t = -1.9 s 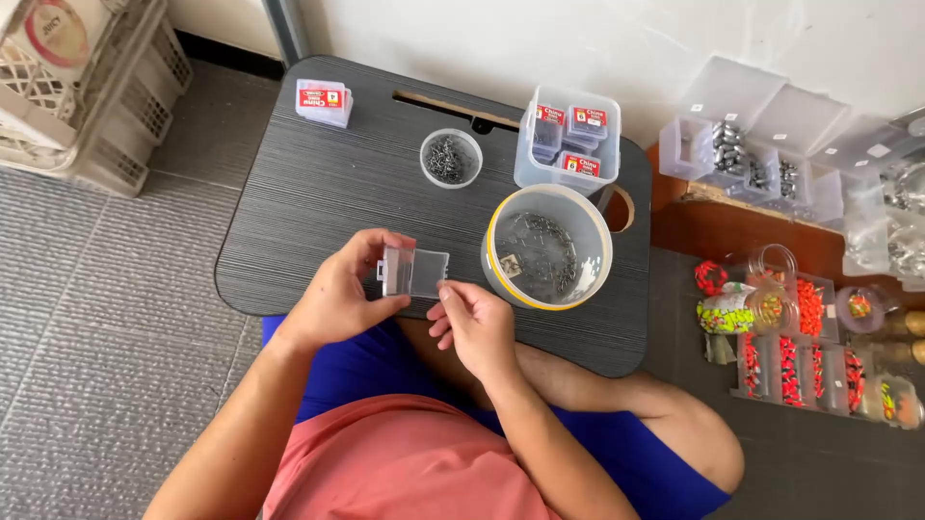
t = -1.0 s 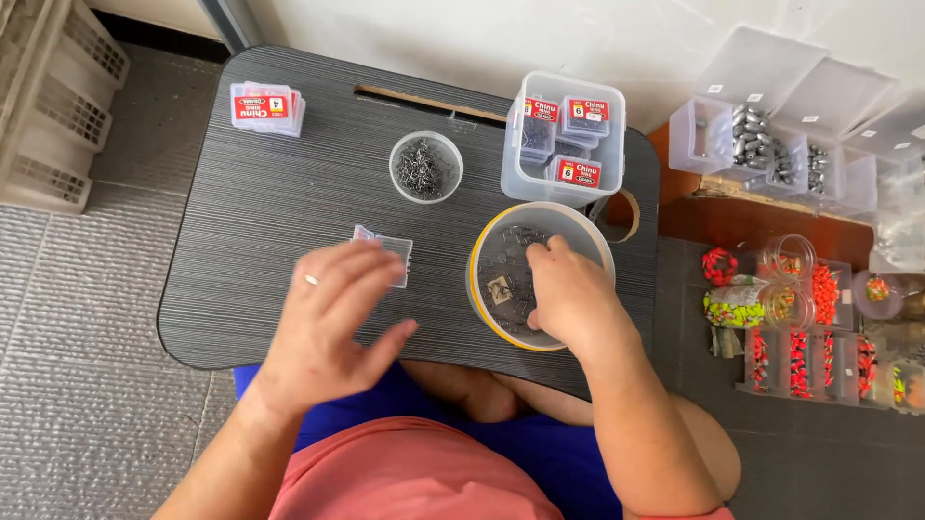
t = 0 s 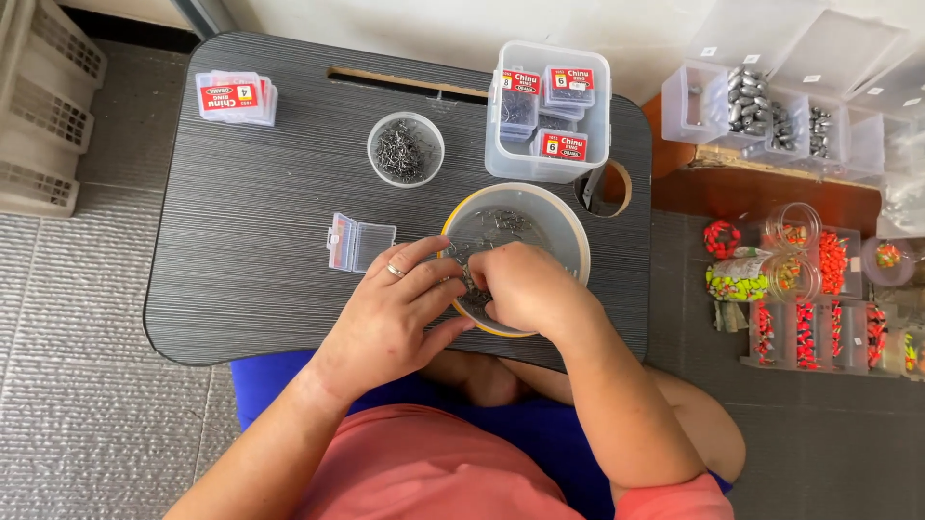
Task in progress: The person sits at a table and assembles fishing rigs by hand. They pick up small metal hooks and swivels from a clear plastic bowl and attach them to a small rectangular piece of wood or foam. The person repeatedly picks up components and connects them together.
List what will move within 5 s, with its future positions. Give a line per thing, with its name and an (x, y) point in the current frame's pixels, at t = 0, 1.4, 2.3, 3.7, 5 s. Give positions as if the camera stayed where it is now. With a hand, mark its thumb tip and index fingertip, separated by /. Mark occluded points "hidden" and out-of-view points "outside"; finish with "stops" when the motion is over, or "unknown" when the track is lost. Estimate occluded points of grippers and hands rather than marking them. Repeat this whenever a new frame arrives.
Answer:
left hand: (474, 318)/(463, 290) (466, 264)/(462, 263) (387, 250)/(384, 246) (484, 272)/(482, 271) (473, 265)/(470, 277)
right hand: (488, 310)/(488, 293) (501, 263)/(496, 249) (494, 266)/(486, 258) (506, 271)/(503, 267) (505, 263)/(499, 265)

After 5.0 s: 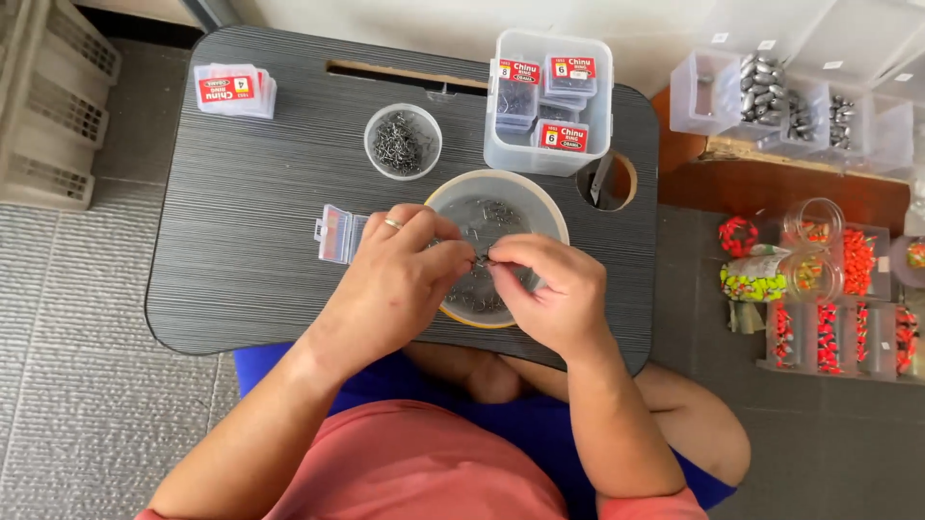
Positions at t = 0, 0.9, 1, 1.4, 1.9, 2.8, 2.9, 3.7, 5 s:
bunch of small metal fishing hooks: (483, 259) (488, 258) (485, 258) (485, 257) (484, 259) (493, 259) (492, 258) (506, 248) (488, 269)
left hand: (462, 258)/(460, 271) (458, 251)/(454, 253) (443, 249)/(440, 251) (475, 259)/(475, 263) (475, 259)/(474, 259) (487, 249)/(480, 254) (485, 251)/(480, 254) (369, 210)/(362, 221) (437, 233)/(435, 235)
right hand: (496, 257)/(488, 258) (496, 259)/(491, 255) (493, 260)/(486, 258) (497, 259)/(490, 252) (497, 262)/(494, 257) (498, 263)/(502, 256) (499, 263)/(501, 256) (515, 253)/(511, 251) (494, 270)/(491, 267)

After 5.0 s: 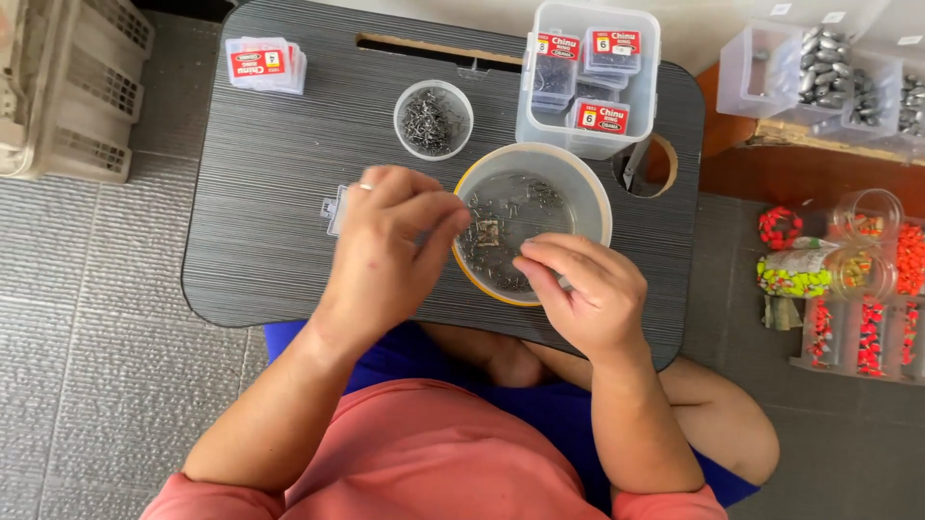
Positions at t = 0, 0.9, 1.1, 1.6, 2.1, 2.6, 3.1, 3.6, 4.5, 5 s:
bunch of small metal fishing hooks: (519, 251) (514, 258) (528, 261) (533, 254) (530, 257) (524, 258) (517, 256) (506, 283) hidden hidden
left hand: (467, 212)/(466, 214) (492, 253)/(496, 239) (522, 260)/(528, 253) (527, 258)/(530, 249) (495, 235)/(495, 230) (384, 217)/(382, 221) (418, 227)/(415, 228) (502, 278)/(502, 278) (419, 215)/(417, 214) (427, 215)/(419, 231)
right hand: (526, 252)/(523, 249) (521, 261)/(521, 260) (528, 262)/(527, 263) (540, 258)/(536, 258) (540, 257)/(538, 258) (534, 262)/(531, 265) (526, 261)/(522, 261) (513, 286)/(512, 285) (557, 247)/(560, 246) (528, 236)/(519, 237)

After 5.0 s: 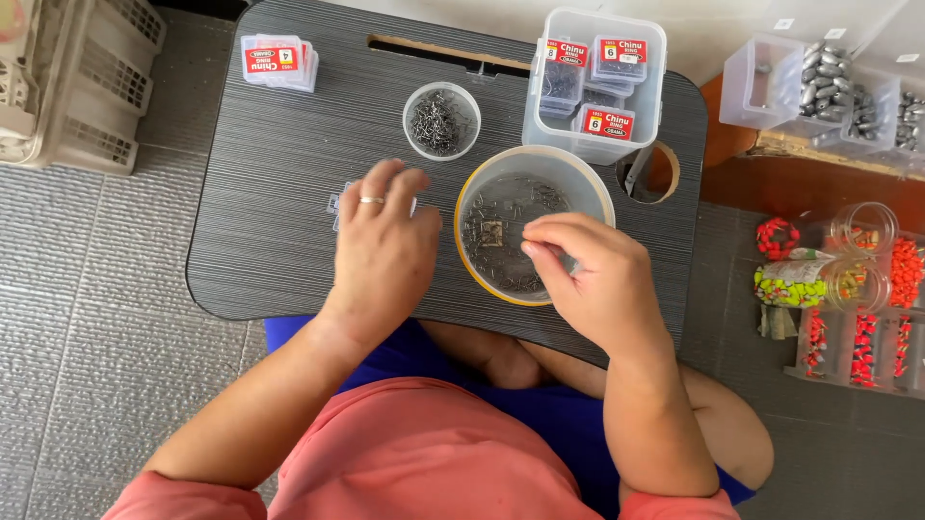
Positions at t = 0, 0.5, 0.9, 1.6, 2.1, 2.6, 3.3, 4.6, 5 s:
bunch of small metal fishing hooks: hidden (477, 235) (525, 230) (536, 231) (537, 230) (539, 232) (538, 237) stops
left hand: (432, 215)/(425, 230) (369, 197)/(366, 203) (485, 233)/(480, 231) (516, 212)/(508, 219) (527, 228)/(527, 224) (526, 226)/(527, 230) (410, 197)/(415, 203) (476, 206)/(475, 213) (380, 215)/(381, 225)
right hand: (533, 237)/(524, 238) (483, 244)/(482, 239) (537, 234)/(527, 228) (549, 231)/(543, 231) (549, 234)/(544, 218) (551, 231)/(545, 231) (546, 234)/(538, 236) stops

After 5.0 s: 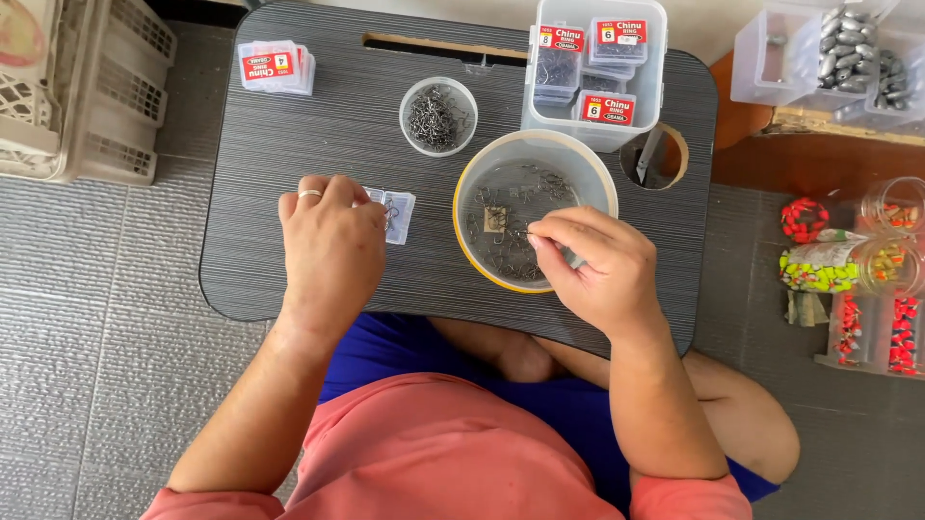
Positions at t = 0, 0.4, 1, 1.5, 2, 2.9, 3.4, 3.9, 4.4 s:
bunch of small metal fishing hooks: (529, 233) (533, 233) (537, 231) (531, 231) (536, 229) (531, 227) (537, 229) (523, 213) (509, 205)
left hand: (377, 213)/(379, 224) (474, 237)/(475, 229) (510, 214)/(510, 221) (392, 204)/(391, 209) (398, 247)/(407, 187) (525, 239)/(521, 226) (519, 219)/(518, 228) (416, 202)/(414, 207) (493, 214)/(491, 206)
right hand: (538, 228)/(530, 235) (543, 229)/(535, 232) (548, 226)/(541, 232) (541, 230)/(534, 230) (542, 228)/(537, 230) (545, 225)/(542, 224) (548, 229)/(541, 229) (531, 215)/(524, 213) (521, 205)/(512, 200)

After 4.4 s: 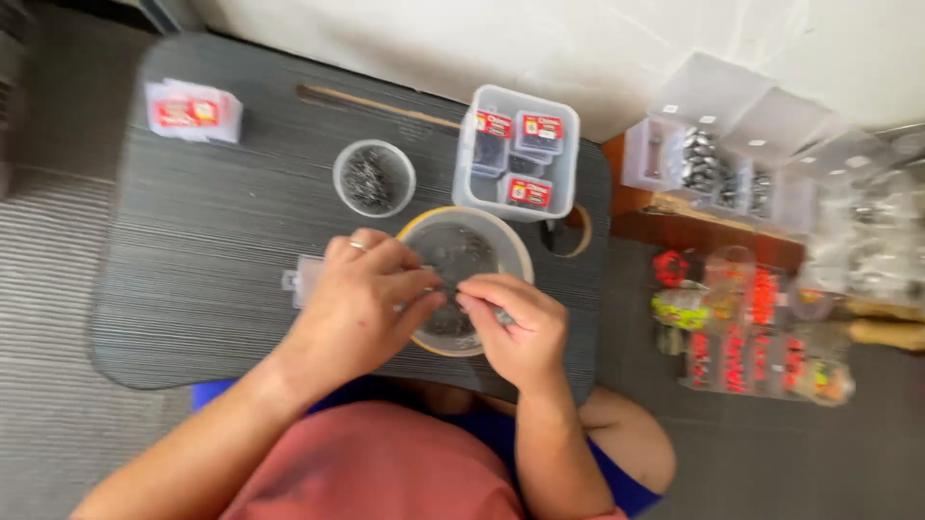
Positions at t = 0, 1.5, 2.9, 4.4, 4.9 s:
left hand: (437, 295)/(436, 286) (355, 273)/(353, 277) (431, 285)/(434, 287) (361, 259)/(362, 267) (368, 277)/(368, 276)

